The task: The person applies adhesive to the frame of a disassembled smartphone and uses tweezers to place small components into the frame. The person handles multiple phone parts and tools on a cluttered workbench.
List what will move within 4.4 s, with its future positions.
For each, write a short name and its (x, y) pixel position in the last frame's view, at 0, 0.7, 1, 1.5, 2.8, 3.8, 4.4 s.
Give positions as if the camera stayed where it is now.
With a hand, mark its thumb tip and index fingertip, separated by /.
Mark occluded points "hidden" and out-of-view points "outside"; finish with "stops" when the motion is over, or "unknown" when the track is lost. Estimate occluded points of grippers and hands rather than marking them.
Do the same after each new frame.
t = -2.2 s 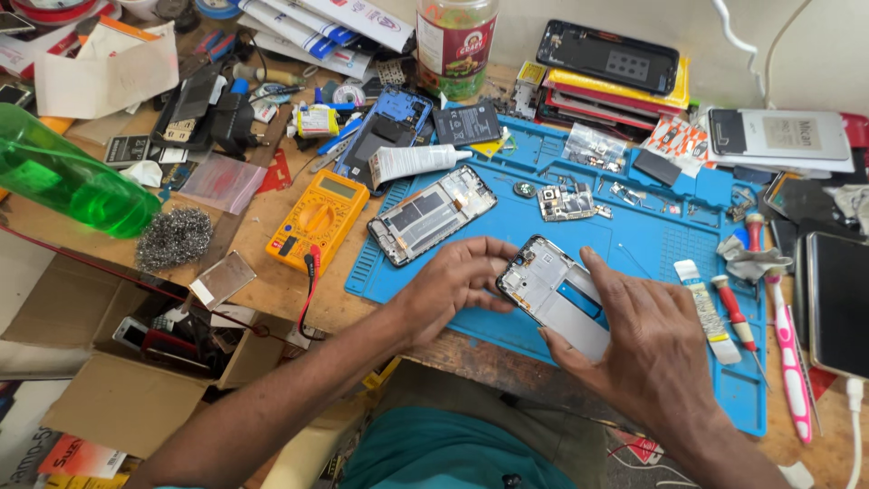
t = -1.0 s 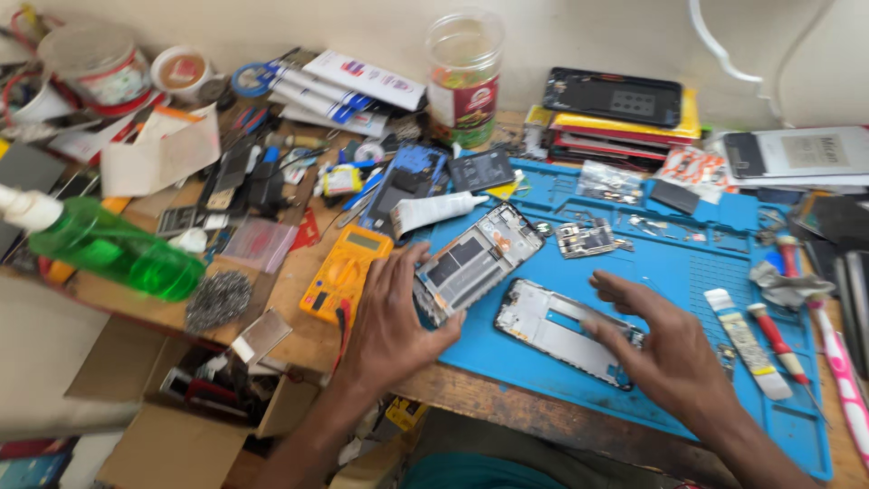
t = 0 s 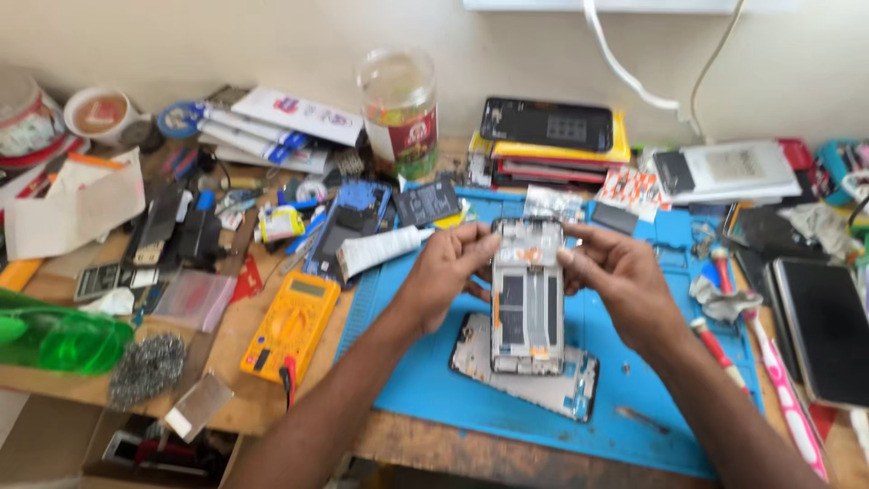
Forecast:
phone display assembly with black pads and flex cable: (527, 296) (533, 299) (535, 304) (532, 303) (535, 312) (537, 313) (527, 241)
left hand: (498, 236)/(506, 247) (495, 234)/(514, 249) (494, 235)/(513, 253) (492, 238)/(511, 253) (498, 243)/(516, 260) (498, 246)/(515, 261) (474, 228)/(493, 216)
right hand: (565, 253)/(556, 226) (567, 261)/(562, 231) (567, 261)/(561, 231) (572, 256)/(558, 233) (569, 261)/(551, 241) (571, 254)/(570, 216) (559, 256)/(552, 237)

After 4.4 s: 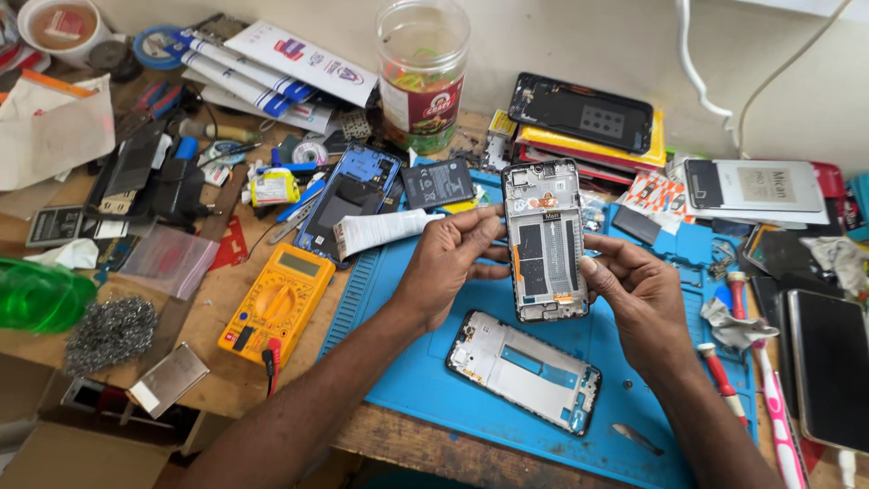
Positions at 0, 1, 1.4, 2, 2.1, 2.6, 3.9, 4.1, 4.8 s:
silver phone midframe with slot: (524, 371) (524, 371) (524, 371) (524, 371) (524, 371) (577, 396) (546, 372) stops
phone display assembly with black pads and flex cable: (546, 240) (532, 212) (443, 258) (408, 324) (418, 327) stops
left hand: (499, 224)/(519, 212) (504, 214)/(508, 200) (414, 249)/(425, 217) (402, 318)/(405, 286) (461, 363)/(468, 318) (544, 414)/(553, 333) (493, 424)/(502, 398) (509, 417)/(516, 387) (491, 410)/(496, 379)
right hand: (584, 265)/(576, 241) (589, 268)/(577, 237) (717, 245)/(723, 221) (711, 446)/(706, 414) (720, 451)/(716, 418) (716, 442)/(713, 417) outside outside outside

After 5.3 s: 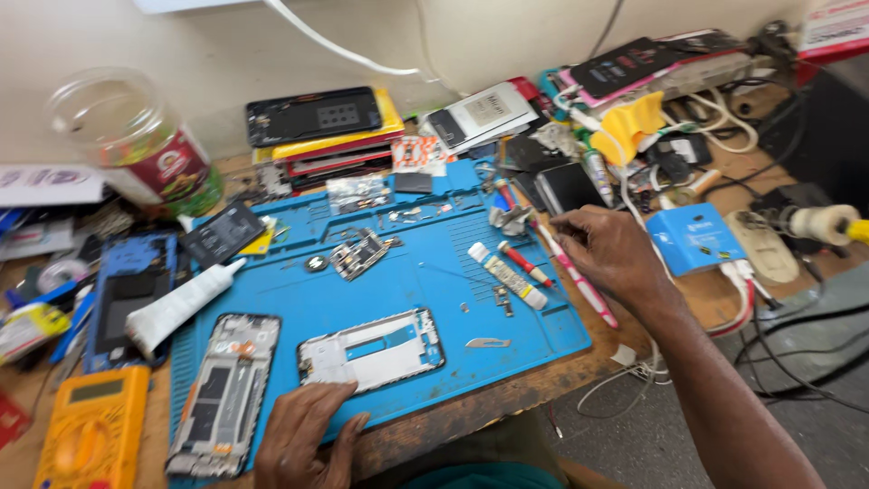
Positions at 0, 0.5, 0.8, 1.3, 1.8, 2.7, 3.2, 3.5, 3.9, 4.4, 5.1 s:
white and black adhesive tube: (179, 307) (179, 307) (179, 307) (179, 307) (217, 318) (403, 484) outside (445, 453) (461, 433) (475, 426) (498, 373)
small white nozzle cap: (238, 265) (238, 265) (238, 265) (238, 265) (266, 283) outside outside outside (408, 480) (392, 472) (369, 462)
left hand: (358, 419)/(348, 387) (344, 442)/(332, 408) (333, 435)/(316, 404) (310, 437)/(294, 411) (193, 372)/(179, 330) (426, 479)/(400, 433) outside/(407, 460) outside/(363, 473) (394, 484)/(381, 477) outside/(358, 478) (349, 487)/(346, 480)
right hand: (557, 238)/(552, 220) (458, 275)/(446, 260) (446, 274)/(439, 261) (540, 238)/(538, 223) (508, 258)/(505, 239) (443, 444)/(420, 447) (444, 477)/(430, 454) (490, 434)/(478, 404) (498, 417)/(484, 391) (500, 416)/(486, 387) (444, 377)/(441, 355)

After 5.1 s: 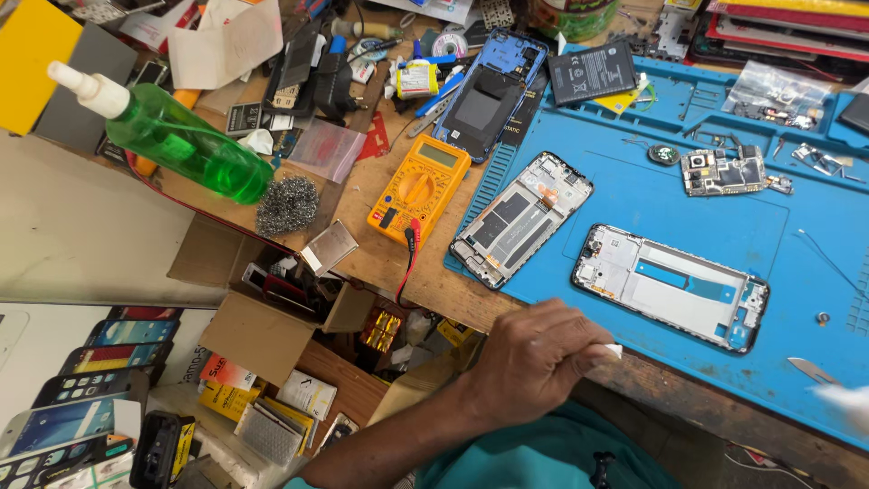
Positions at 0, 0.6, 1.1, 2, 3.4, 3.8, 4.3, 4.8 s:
white and black adhesive tube: (850, 407) outside outside (866, 330) (844, 328) (848, 326) (865, 322) outside
small white nozzle cap: (612, 350) (673, 370) (676, 364) stops
left hand: (620, 362)/(609, 352) (656, 371)/(644, 360) (661, 368)/(646, 363) (667, 371)/(648, 364) (665, 369)/(648, 359) (666, 371)/(647, 360) stops
right hand: (771, 354)/(778, 330) outside outside outside (842, 352)/outside (857, 346)/outside outside outside

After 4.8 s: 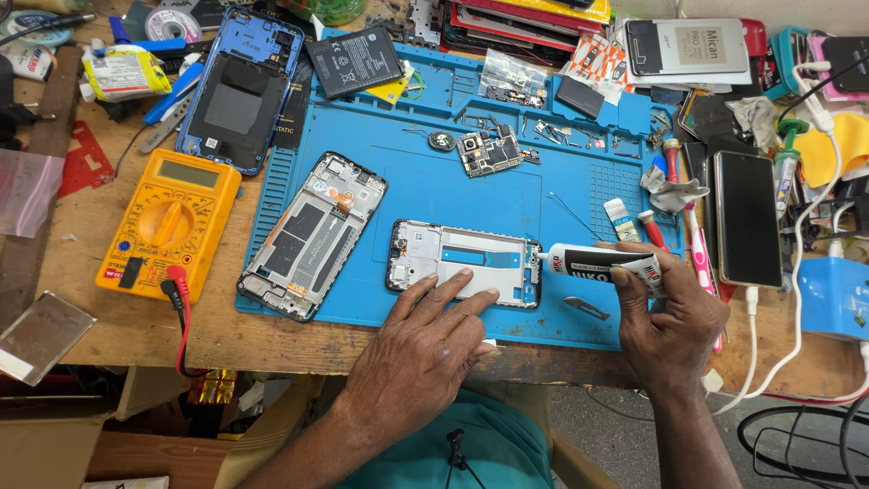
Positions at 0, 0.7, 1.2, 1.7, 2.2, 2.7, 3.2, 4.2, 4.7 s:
white and black adhesive tube: (603, 266) (601, 270) (595, 274) (590, 273) (684, 279) (659, 307) (660, 311) (650, 309) (651, 308)
small white nozzle cap: (489, 342) (490, 343) (488, 342) (488, 342) (491, 345) (537, 323) (583, 319) (566, 310) (565, 315)
left hand: (481, 352)/(465, 351) (482, 351)/(466, 350) (483, 351)/(465, 348) (483, 351)/(466, 344) (487, 346)/(479, 339) (525, 323)/(522, 312) (560, 310)/(555, 304) (548, 304)/(543, 296) (549, 310)/(544, 300)
right hand: (614, 269)/(628, 248) (610, 276)/(626, 252) (600, 281)/(618, 255) (594, 283)/(610, 254) (720, 282)/(705, 274) (705, 325)/(666, 279) (654, 311)/(640, 290) (639, 309)/(630, 285) (635, 308)/(631, 286)

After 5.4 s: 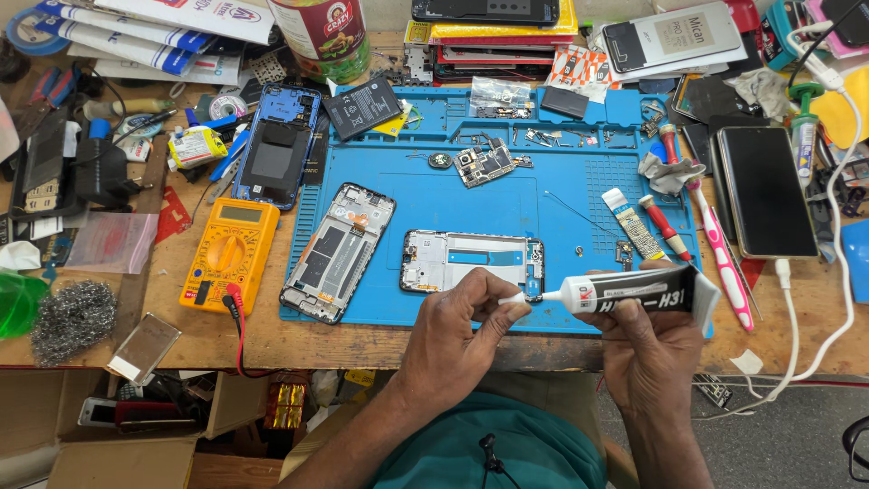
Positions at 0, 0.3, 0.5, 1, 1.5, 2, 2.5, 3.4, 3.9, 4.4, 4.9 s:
silver phone midframe with slot: (472, 262) (472, 262) (472, 262) (472, 262) (472, 262) (472, 262) (472, 262) (476, 279) (474, 275) (452, 267) (452, 267)
white and black adhesive tube: (635, 293) (631, 294) (620, 297) (582, 304) (178, 186) (209, 190) (209, 199) stops
small white nozzle cap: (513, 300) (508, 297) (517, 299) (503, 308) (323, 270) (185, 241) (175, 242) stops
tiny round metal component: (578, 250) (578, 250) (578, 250) (578, 250) (578, 250) (584, 257) (593, 262) (562, 262) (562, 260) (530, 282) (522, 290)
left hand: (518, 307)/(512, 305) (518, 306)/(513, 297) (519, 308)/(516, 308) (514, 327)/(514, 289) (175, 206)/(163, 185) (217, 210)/(189, 184) (318, 270)/(295, 230) (486, 318)/(470, 254) (489, 316)/(479, 262) (531, 279)/(530, 282) (527, 283)/(531, 291)
right hand: (626, 306)/(641, 270) (621, 306)/(632, 273) (610, 315)/(628, 278) (561, 302)/(578, 274) (635, 244)/(636, 229) (589, 264)/(588, 255) (606, 264)/(600, 251) (579, 267)/(577, 251) (580, 269)/(579, 254) (561, 292)/(560, 273) (551, 301)/(547, 283)

